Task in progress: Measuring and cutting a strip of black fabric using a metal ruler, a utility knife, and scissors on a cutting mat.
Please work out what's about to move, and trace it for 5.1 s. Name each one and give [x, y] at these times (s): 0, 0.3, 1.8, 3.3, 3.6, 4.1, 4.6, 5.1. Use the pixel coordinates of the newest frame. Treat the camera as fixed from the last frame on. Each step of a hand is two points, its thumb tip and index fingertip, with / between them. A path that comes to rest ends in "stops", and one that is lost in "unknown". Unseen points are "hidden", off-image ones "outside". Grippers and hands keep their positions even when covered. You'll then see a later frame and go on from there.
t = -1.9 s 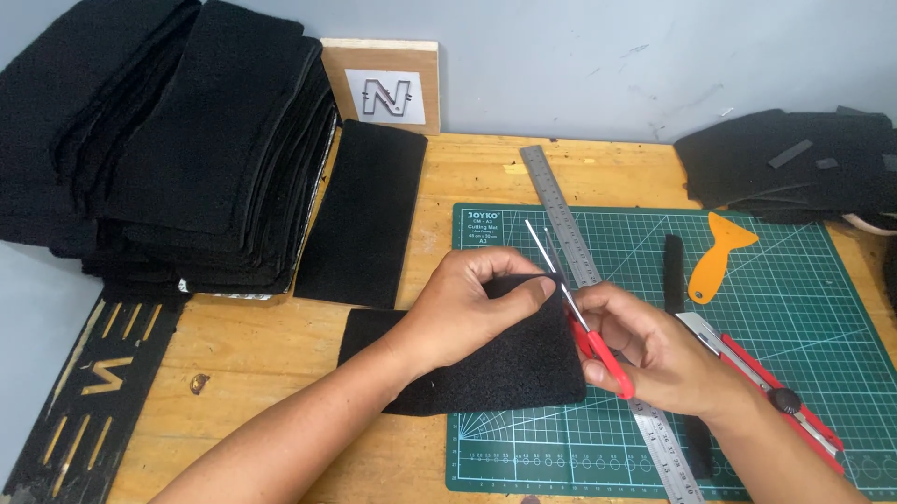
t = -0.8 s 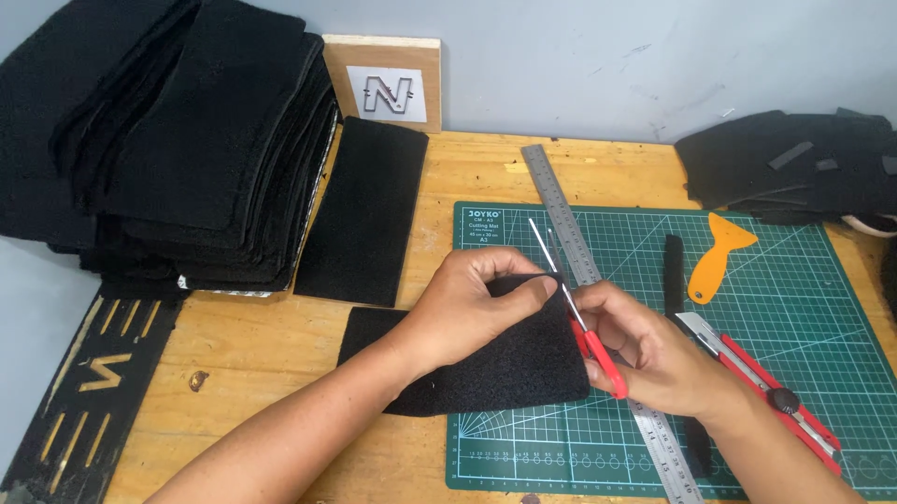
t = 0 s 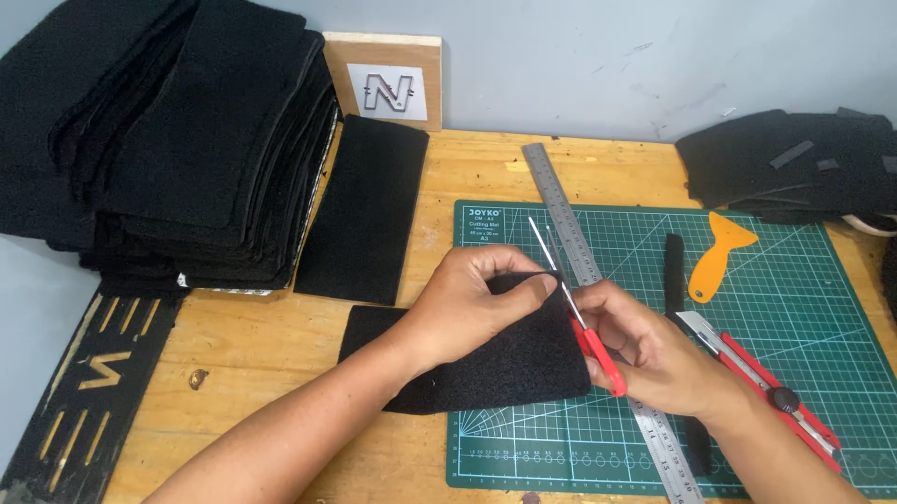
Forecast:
red-handled scissors: [576, 314] [574, 314] [578, 321] [579, 332] [580, 334] [585, 338] [609, 301] [602, 301]
black fabric strip: [479, 361] [479, 361] [475, 366] [461, 373] [462, 373] [459, 374] [462, 368] [471, 357]
left hand: [549, 280]/[548, 293] [549, 282]/[548, 295] [552, 295]/[544, 307] [551, 315]/[547, 321] [552, 317]/[547, 319] [550, 320]/[548, 323] [554, 305]/[551, 308] [551, 275]/[554, 274]
right hand: [581, 367]/[571, 327] [578, 366]/[571, 329] [580, 375]/[569, 331] [596, 399]/[569, 342] [598, 403]/[571, 344] [600, 405]/[578, 347] [619, 361]/[589, 309] [601, 356]/[587, 308]

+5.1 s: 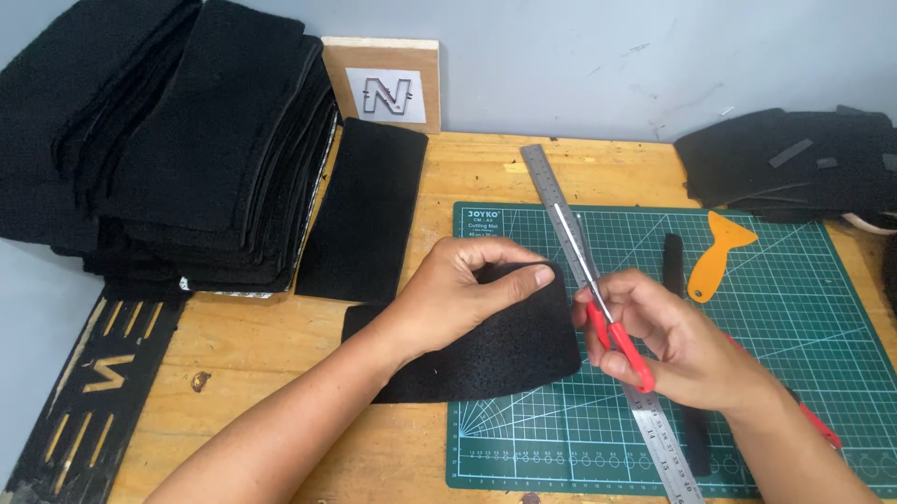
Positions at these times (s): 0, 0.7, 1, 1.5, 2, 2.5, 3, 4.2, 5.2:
red-handled scissors: [600, 301] [617, 284] [636, 272] [640, 264] [638, 260] [617, 269] [608, 275] [601, 298] [588, 307]
black fabric strip: [469, 357] [482, 349] [494, 338] [512, 332] [512, 332] [484, 319] [481, 316] [519, 383] [533, 386]
left hand: [547, 275]/[551, 274] [535, 257]/[540, 240] [517, 236]/[516, 224] [508, 230]/[500, 226] [503, 231]/[503, 210] [499, 223]/[499, 206] [497, 221]/[496, 210] [547, 273]/[548, 268] [551, 276]/[547, 280]
right hand: [599, 356]/[584, 308] [608, 342]/[589, 276] [632, 336]/[597, 274] [636, 325]/[605, 254] [635, 316]/[605, 248] [613, 323]/[582, 264] [603, 332]/[573, 272] [601, 358]/[567, 284] [590, 358]/[585, 320]

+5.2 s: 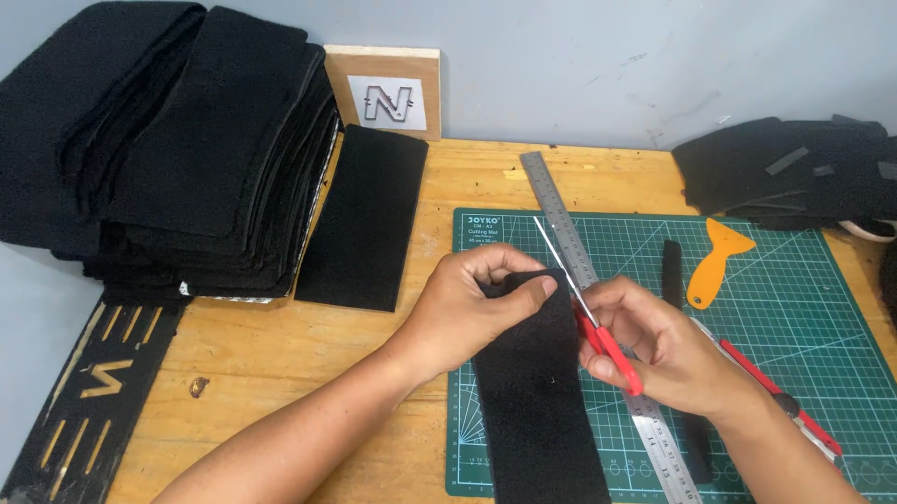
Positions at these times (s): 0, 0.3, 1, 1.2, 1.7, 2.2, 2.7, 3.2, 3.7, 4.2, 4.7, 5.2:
red-handled scissors: [587, 314] [585, 313] [583, 310] [583, 312] [580, 313] [580, 314] [581, 315] [585, 319] [584, 323] [584, 326] [592, 322] [604, 307]
left hand: [550, 282]/[547, 286] [552, 283]/[547, 288] [551, 285]/[549, 292] [551, 287]/[552, 291] [550, 294]/[558, 279] [550, 295]/[557, 280] [550, 295]/[557, 286] [555, 300]/[559, 303] [552, 302]/[559, 302] [555, 310]/[559, 308] [552, 302]/[558, 297] [550, 288]/[555, 284]
right hand: [590, 364]/[584, 326] [588, 365]/[581, 323] [588, 367]/[577, 323] [589, 368]/[579, 324] [585, 376]/[573, 327] [587, 378]/[573, 331] [589, 380]/[575, 330] [598, 382]/[581, 329] [599, 387]/[581, 337] [602, 392]/[581, 339] [607, 385]/[589, 341] [620, 374]/[597, 314]

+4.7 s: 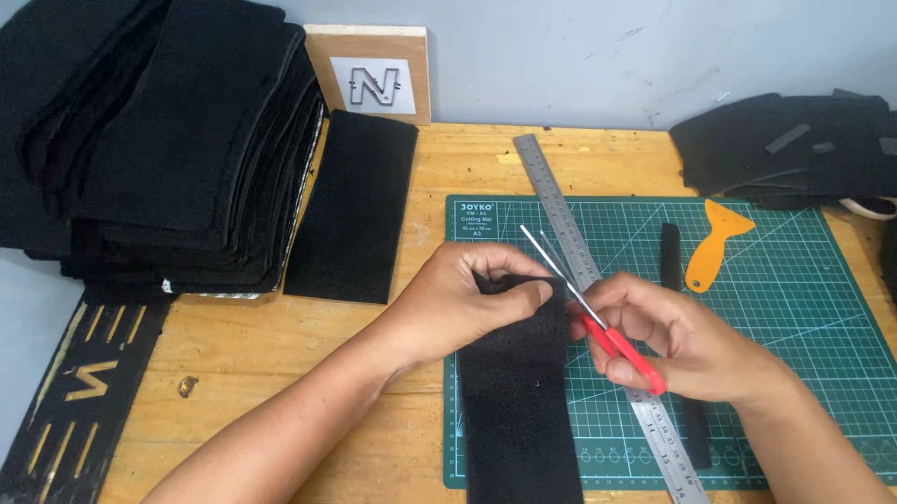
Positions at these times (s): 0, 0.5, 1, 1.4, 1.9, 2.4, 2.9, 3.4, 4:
red-handled scissors: [589, 311] [602, 295] [585, 312] [586, 316] [583, 313] [606, 302] [652, 243] [750, 196] [694, 230]
black fabric strip: [516, 392] [518, 385] [518, 393] [516, 393] [515, 394] [514, 377] [559, 264] [608, 190] [537, 355]
left hand: [547, 291]/[553, 286] [545, 276]/[550, 272] [547, 293]/[556, 285] [551, 297]/[559, 291] [550, 296]/[557, 292] [540, 265]/[545, 256] [541, 275]/[547, 244] [497, 230]/[485, 219] [484, 247]/[500, 241]
right hand: [605, 375]/[586, 330] [618, 363]/[594, 302] [610, 383]/[586, 324] [610, 387]/[580, 322] [604, 380]/[582, 320] [625, 377]/[588, 311] [637, 301]/[620, 221] [721, 237]/[723, 170] [673, 292]/[679, 231]

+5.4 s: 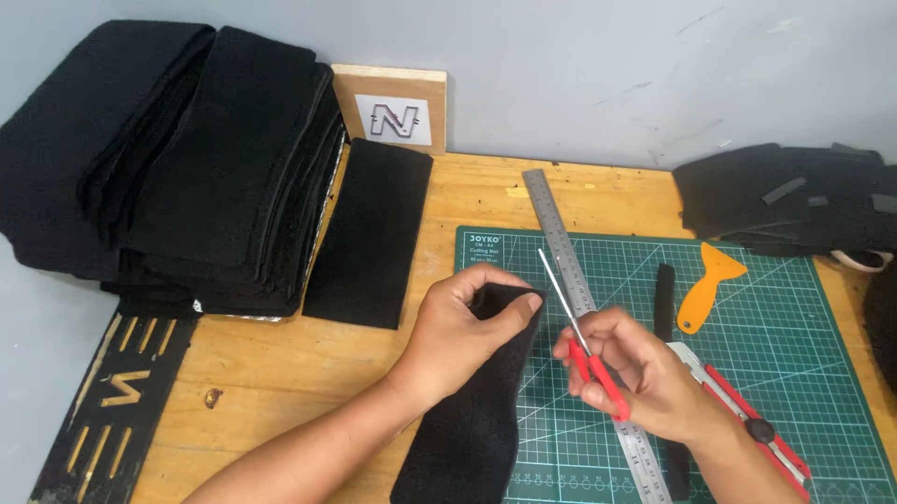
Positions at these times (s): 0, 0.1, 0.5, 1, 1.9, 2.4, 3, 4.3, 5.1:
black fabric strip: [476, 409] [475, 410] [487, 412] [489, 415] [495, 412] [495, 412] [494, 416] [492, 423] [485, 424]
left hand: [534, 300]/[528, 296] [537, 302]/[529, 299] [539, 302]/[530, 303] [540, 306]/[529, 309] [543, 315]/[542, 311] [544, 311]/[540, 311] [542, 312]/[540, 312] [546, 315]/[545, 314] [549, 321]/[548, 325]
right hand: [585, 394]/[579, 346] [586, 399]/[577, 352] [588, 400]/[570, 347] [579, 401]/[565, 348] [561, 396]/[573, 336] [566, 401]/[569, 346] [573, 403]/[568, 352] [573, 403]/[567, 353] [584, 411]/[576, 358]

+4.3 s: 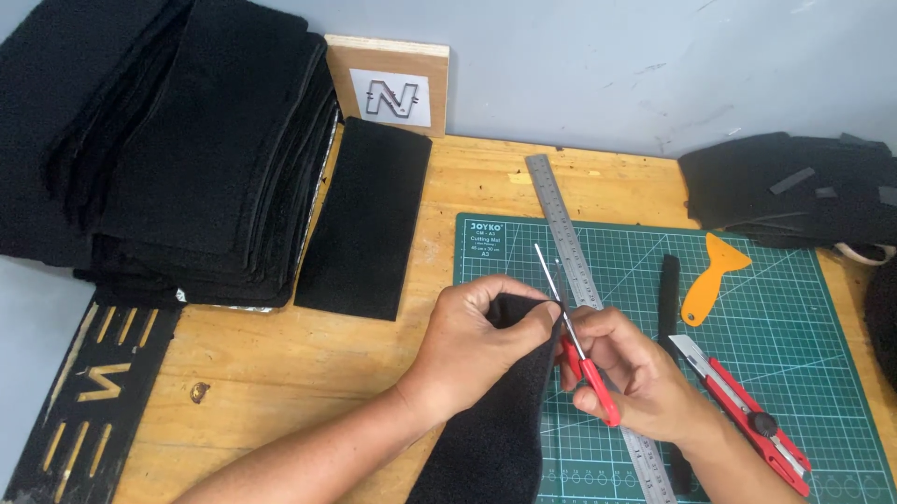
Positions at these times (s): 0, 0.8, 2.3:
red-handled scissors: [572, 336] [578, 342] [607, 334]
black fabric strip: [495, 420] [487, 421] [474, 416]
right hand: [580, 400]/[573, 347] [591, 408]/[582, 353] [633, 399]/[598, 340]

